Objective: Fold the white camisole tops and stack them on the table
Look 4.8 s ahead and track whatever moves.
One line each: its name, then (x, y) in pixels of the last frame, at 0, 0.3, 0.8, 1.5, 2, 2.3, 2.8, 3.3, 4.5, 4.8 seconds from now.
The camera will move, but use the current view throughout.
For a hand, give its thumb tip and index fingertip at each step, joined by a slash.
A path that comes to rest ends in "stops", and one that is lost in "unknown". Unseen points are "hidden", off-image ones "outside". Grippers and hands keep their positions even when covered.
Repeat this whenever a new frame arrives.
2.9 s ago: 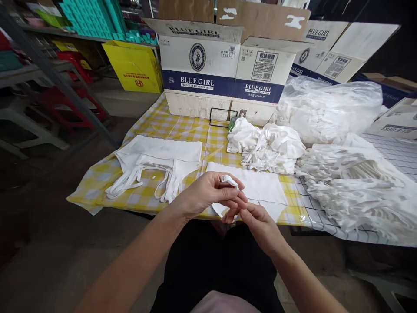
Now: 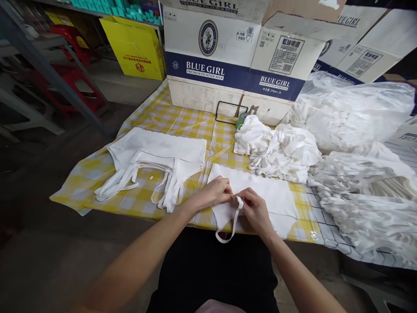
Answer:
white camisole top: (254, 195) (251, 196) (252, 195) (280, 145) (241, 214) (237, 224) (238, 226) (143, 189) (151, 142) (155, 148)
white camisole top: hidden hidden hidden hidden hidden hidden hidden hidden (290, 136) (300, 139)
left hand: (233, 199)/(232, 201) (216, 173)/(213, 169) (220, 171)/(218, 171) (225, 110)/(218, 111) (190, 225)/(184, 226) (187, 245)/(183, 246) (181, 240)/(184, 242) (48, 122)/(58, 121) (186, 136)/(187, 124) (255, 155)/(254, 158)
right hand: (242, 202)/(235, 203) (290, 186)/(291, 188) (289, 188)/(291, 189) (351, 146)/(344, 147) (303, 238)/(302, 240) (299, 249)/(296, 252) (308, 254)/(304, 257) (223, 171)/(222, 176) (294, 131)/(301, 127) (282, 157)/(275, 156)

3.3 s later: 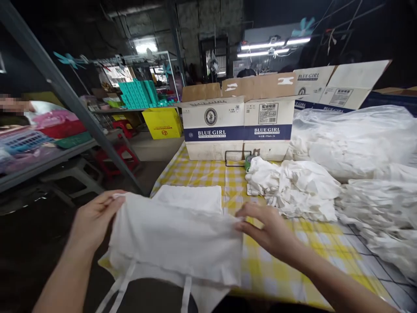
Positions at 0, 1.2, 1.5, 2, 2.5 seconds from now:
white camisole top: (176, 243) (179, 196) (182, 201) stops
white camisole top: hidden (297, 172) (306, 177) (257, 232) (258, 233)
left hand: (126, 200)/(129, 197) (205, 188)/(205, 177) (266, 199)/(268, 201) (242, 229)/(240, 227) (244, 241)/(242, 244)
right hand: (237, 223)/(238, 226) (299, 168)/(305, 163) (294, 196)/(287, 196) (293, 240)/(283, 230) (292, 227)/(284, 227)

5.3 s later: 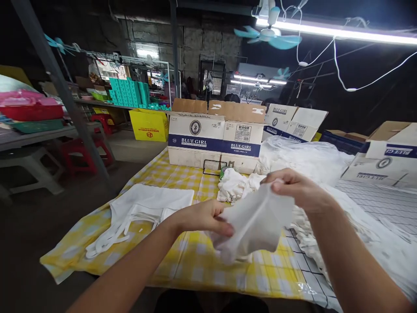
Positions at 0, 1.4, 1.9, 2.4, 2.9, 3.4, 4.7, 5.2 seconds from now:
white camisole top: (254, 222) (245, 276) (246, 249) (245, 273) (231, 251) (230, 247) (228, 243) hidden
left hand: (233, 233)/(234, 230) (131, 208)/(131, 216) (144, 209)/(132, 210) (185, 227)/(185, 219) (196, 220)/(200, 210) (210, 234)/(213, 218) (274, 270)/(280, 256) unknown

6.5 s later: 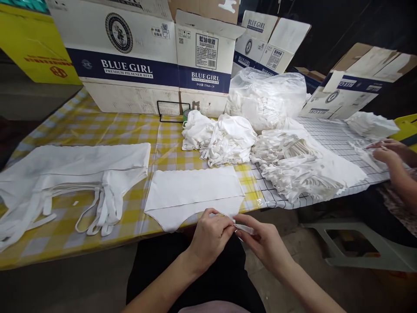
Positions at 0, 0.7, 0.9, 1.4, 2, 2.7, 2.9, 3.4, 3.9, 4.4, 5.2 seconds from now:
white camisole top: (195, 194) (190, 192) (189, 192) (190, 191) (190, 192) (192, 191) (193, 193) (196, 197) (193, 201) (189, 205) (185, 210)
left hand: (232, 224)/(233, 233) (216, 197)/(216, 198) (218, 200)/(215, 199) (216, 195)/(218, 194) (215, 194)/(215, 196) (212, 204)/(218, 196) (198, 197)/(207, 190) (166, 221)/(177, 206) (166, 221)/(177, 207) (167, 284)/(177, 268) outside
right hand: (239, 231)/(235, 220) (225, 194)/(224, 199) (223, 192)/(223, 196) (222, 189)/(221, 193) (219, 191)/(218, 194) (233, 226)/(232, 234) (242, 245)/(241, 243) (164, 256)/(162, 259) (216, 308)/outside outside (190, 269)/outside

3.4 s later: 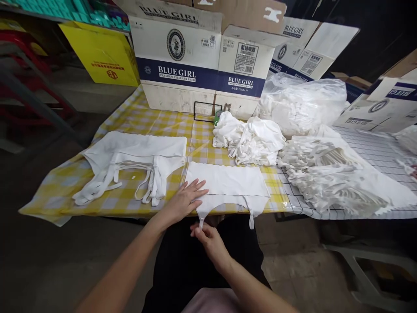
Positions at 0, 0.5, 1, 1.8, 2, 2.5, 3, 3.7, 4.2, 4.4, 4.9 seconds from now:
left hand: (201, 201)/(209, 191) (201, 202)/(209, 192) (201, 252)/(213, 238) (211, 286)/(228, 277) (223, 289)/(232, 278) (215, 273)/(228, 273) (219, 235)/(214, 247) (209, 196)/(209, 195) (212, 189)/(212, 191) stops
right hand: (198, 229)/(194, 233) (244, 280)/(242, 295) outside (223, 243)/(215, 284) (221, 243)/(215, 257) (220, 243)/(212, 249) (230, 232)/(222, 222) (222, 196)/(221, 198) (215, 185)/(215, 190) (212, 184)/(214, 188) (210, 186)/(212, 188)

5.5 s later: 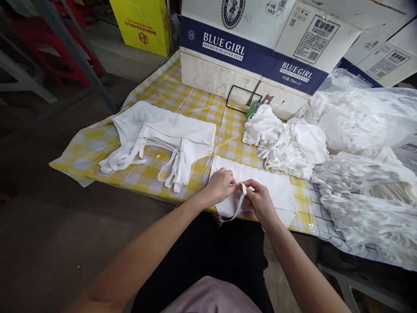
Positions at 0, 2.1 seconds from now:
white camisole top: (253, 190) (278, 146)
left hand: (238, 186)/(237, 190) (238, 111)/(232, 106)

